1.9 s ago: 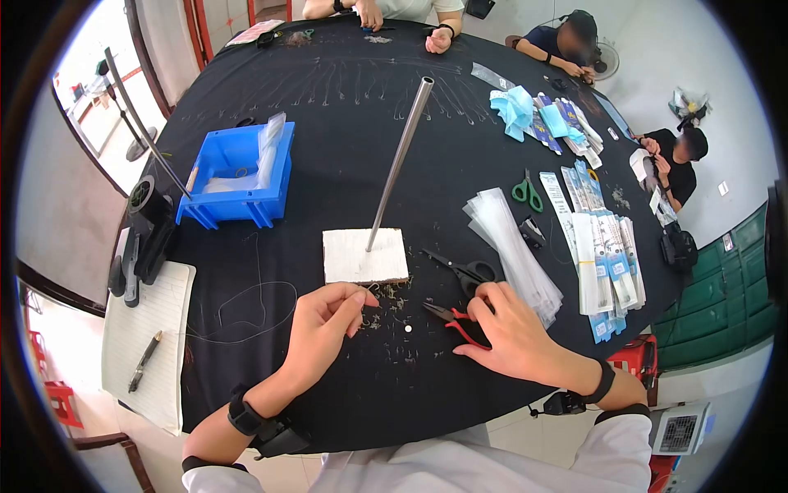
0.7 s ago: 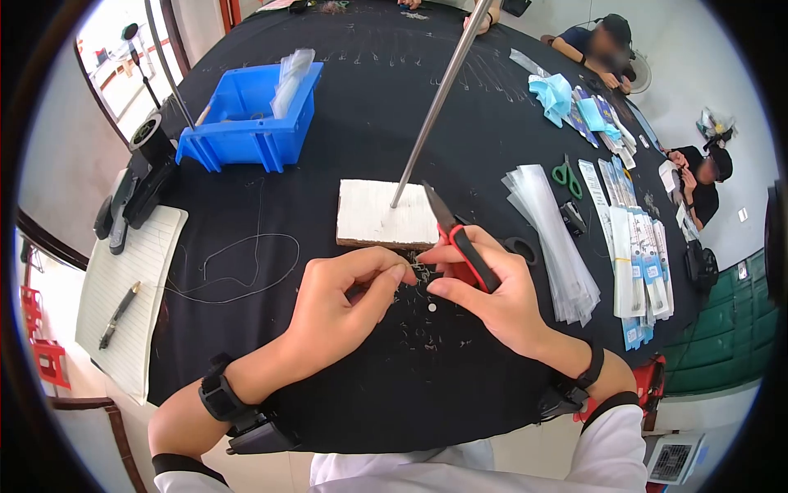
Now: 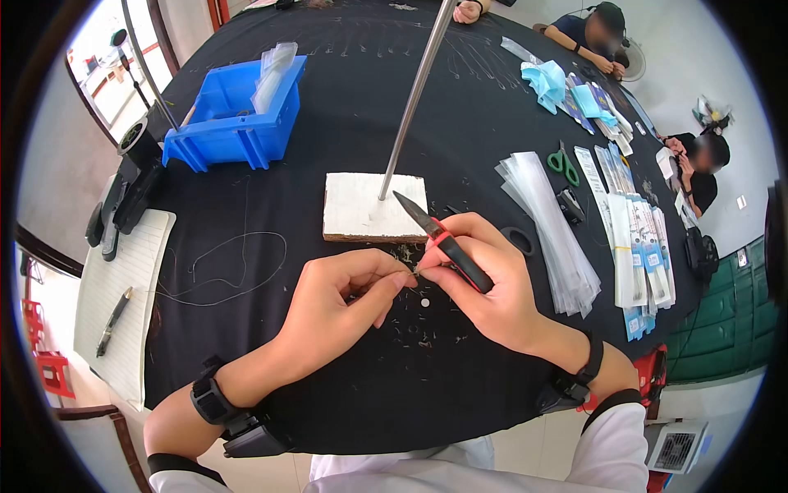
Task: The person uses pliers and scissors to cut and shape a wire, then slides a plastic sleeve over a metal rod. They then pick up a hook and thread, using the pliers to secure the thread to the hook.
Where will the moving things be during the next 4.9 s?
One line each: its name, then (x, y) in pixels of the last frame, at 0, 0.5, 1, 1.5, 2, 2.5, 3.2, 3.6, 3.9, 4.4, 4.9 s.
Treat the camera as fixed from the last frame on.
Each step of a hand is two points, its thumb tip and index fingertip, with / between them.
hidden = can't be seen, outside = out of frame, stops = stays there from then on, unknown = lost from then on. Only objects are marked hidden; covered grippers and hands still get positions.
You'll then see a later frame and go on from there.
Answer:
red-handled pliers: (442, 240) (431, 242) (429, 246) (428, 255) (494, 196) (416, 40) outside (358, 5) outside stops
black and teal pliers: (348, 180) (348, 180) (348, 180) (348, 180) (348, 180) (348, 180) (348, 180) (348, 180) (348, 180) (348, 180) (353, 157)
small fish hook with thin line: (415, 272) (371, 227) (375, 233) (385, 240) (379, 249) (377, 251) (379, 252) (379, 252) (378, 252) (378, 255) (376, 248)
left hand: (397, 280)/(407, 285) (352, 236)/(370, 244) (361, 240)/(377, 245) (370, 250)/(384, 256) (364, 253)/(380, 262) (364, 253)/(379, 264) (364, 257)/(381, 263) (364, 258)/(380, 263) (363, 259)/(379, 264) (362, 256)/(381, 264) (360, 251)/(379, 261)
right hand: (430, 270)/(430, 261) (436, 273)/(437, 247) (435, 276)/(442, 253) (430, 288)/(431, 272) (506, 204)/(506, 233) (504, 96)/(508, 121) (436, 5)/(427, 12) (419, 5)/(413, 15) (389, 17)/(395, 39) (389, 171)/(379, 155) (374, 164)/(377, 151)

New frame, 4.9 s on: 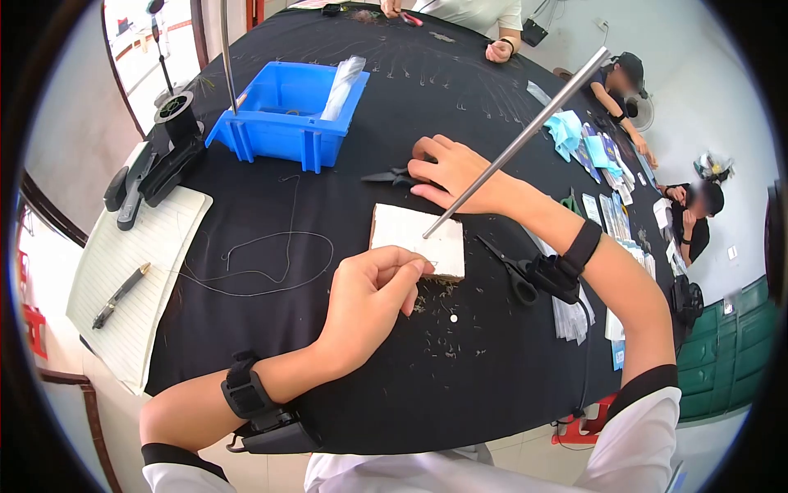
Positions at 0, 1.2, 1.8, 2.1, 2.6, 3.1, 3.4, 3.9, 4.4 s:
black and teal pliers: (401, 177) (474, 292) (478, 281) (470, 286) (471, 297) (472, 298) (471, 297) (470, 296) (462, 317)
small fish hook with thin line: (428, 263) (461, 307) (433, 265) (434, 269) (434, 279) (437, 284) (434, 283) (460, 313) hidden
left hand: (416, 264)/(428, 274) (440, 313)/(447, 312) (418, 272)/(428, 279) (421, 272)/(433, 280) (432, 279)/(440, 292) (431, 283)/(439, 294) (430, 283)/(437, 295) (447, 314)/(453, 311) (445, 315)/(446, 311)
right hand: (420, 188)/(424, 176) (472, 310)/(476, 294) (482, 306)/(487, 286) (483, 307)/(484, 281) (469, 318)/(485, 305) (473, 312)/(495, 305) (472, 312)/(491, 305) (468, 324)/(473, 302) (475, 324)/(481, 310)

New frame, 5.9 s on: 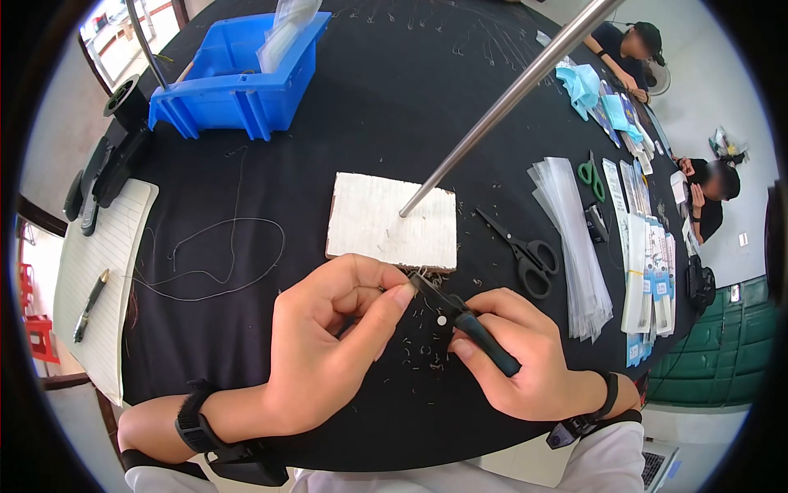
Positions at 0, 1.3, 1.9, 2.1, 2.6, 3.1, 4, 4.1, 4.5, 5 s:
right hand: (457, 348)/(462, 332) (459, 356)/(457, 342) (457, 359)/(463, 345) (471, 345)/(459, 341) (454, 346)/(461, 328) (452, 354)/(458, 344) (464, 342)/(453, 335) (466, 343)/(450, 332) (460, 359)/(444, 335) (465, 368)/(452, 352)

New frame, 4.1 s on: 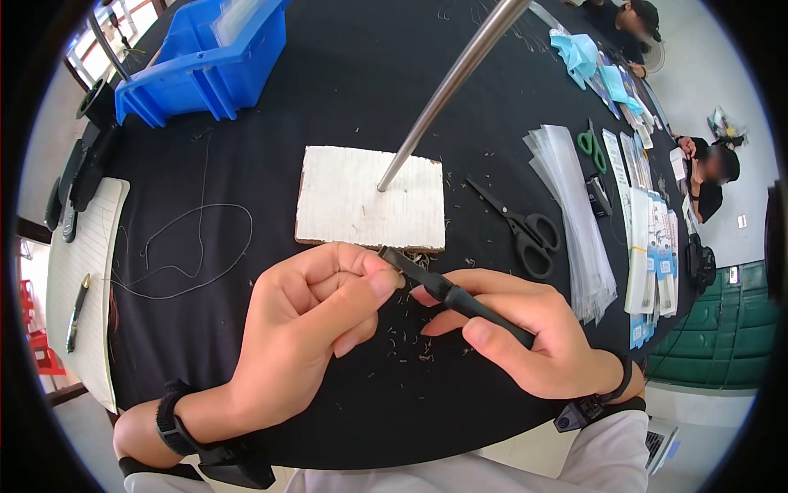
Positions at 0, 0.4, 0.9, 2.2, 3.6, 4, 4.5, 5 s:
black and teal pliers: (451, 296) (448, 305) (453, 313) (460, 270) (470, 265) (461, 275) (460, 282) (462, 291)
small fish hook with thin line: (401, 271) (396, 277) (390, 264) (388, 242) (393, 256) (394, 254) (392, 261) (395, 266)
left hand: (384, 270)/(386, 283) (377, 291)/(373, 281) (363, 290)/(364, 282) (365, 257)/(367, 256) (371, 271)/(374, 269) (368, 265)/(374, 261) (372, 271)/(379, 266) (375, 280)/(381, 275)
right hand: (457, 338)/(439, 323) (450, 356)/(433, 326) (456, 367)/(442, 347) (454, 323)/(461, 282) (463, 302)/(472, 279) (453, 321)/(466, 286) (450, 326)/(471, 287) (453, 323)/(489, 307)

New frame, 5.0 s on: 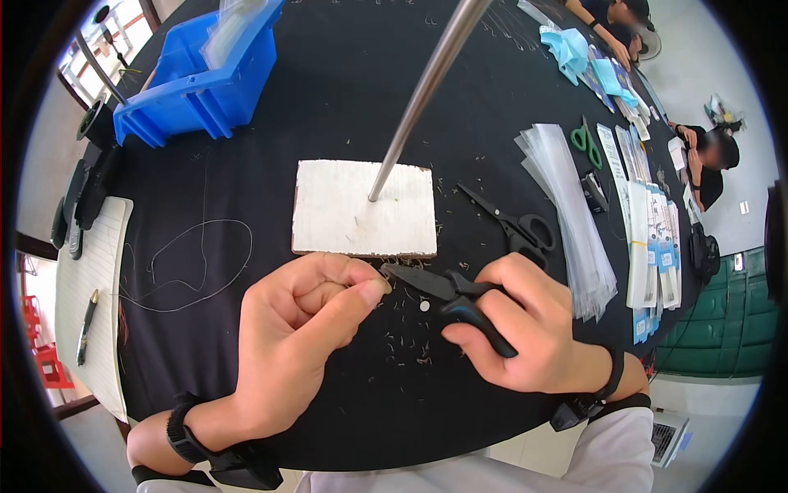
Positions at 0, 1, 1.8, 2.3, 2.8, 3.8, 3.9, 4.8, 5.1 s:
black and teal pliers: (456, 295) (455, 294) (462, 237) stops
small fish hook with thin line: (387, 274) (387, 277) (424, 333) (438, 361) (437, 357) (433, 348) (433, 346) (436, 356) (436, 357)
left hand: (366, 288)/(372, 282) (365, 293)/(369, 287) (397, 339)/(396, 333) (408, 362)/(414, 357) (415, 360)/(424, 347) (408, 349)/(419, 335) (409, 348)/(419, 334) (415, 351)/(424, 342) (416, 354)/(424, 348)
right hand: (447, 326)/(480, 310) (452, 319)/(480, 308) (458, 293)/(489, 256) (445, 360)/(464, 345) (444, 358)/(461, 346) (459, 354)/(454, 352) (458, 355)/(454, 350) (448, 352)/(452, 345) (451, 348)/(455, 346)

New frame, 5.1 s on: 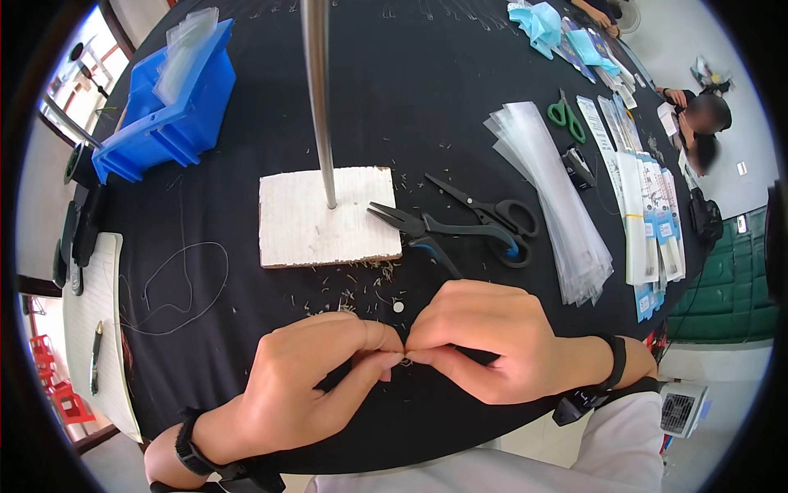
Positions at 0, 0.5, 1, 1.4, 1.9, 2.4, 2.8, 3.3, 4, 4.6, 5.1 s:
black scissors: (490, 216) (489, 216) (485, 213) (451, 352) (438, 350) (433, 347) (406, 291) (431, 286) stops
small fish hook with thin line: (405, 360) (388, 329) (380, 334) (371, 340) (361, 328) (361, 327) (359, 350) (321, 393) (403, 377) (402, 404) (391, 411)
left hand: (386, 358)/(391, 352) (357, 330)/(362, 317) (352, 323)/(361, 322) (335, 324)/(345, 326) (327, 314)/(338, 317) (324, 308)/(335, 311) (324, 324)/(330, 327) (291, 372)/(294, 383) (357, 407)/(396, 409) (369, 371)/(392, 355) (368, 371)/(369, 375)
right hand: (422, 350)/(423, 349) (495, 239)/(525, 224) (513, 266)/(512, 242) (480, 404)/(465, 371) (456, 392)/(457, 368) (450, 387)/(453, 369) (443, 337)/(455, 305) (395, 379)/(374, 336) (417, 382)/(419, 374) (415, 401)/(419, 400) (426, 369)/(420, 362)

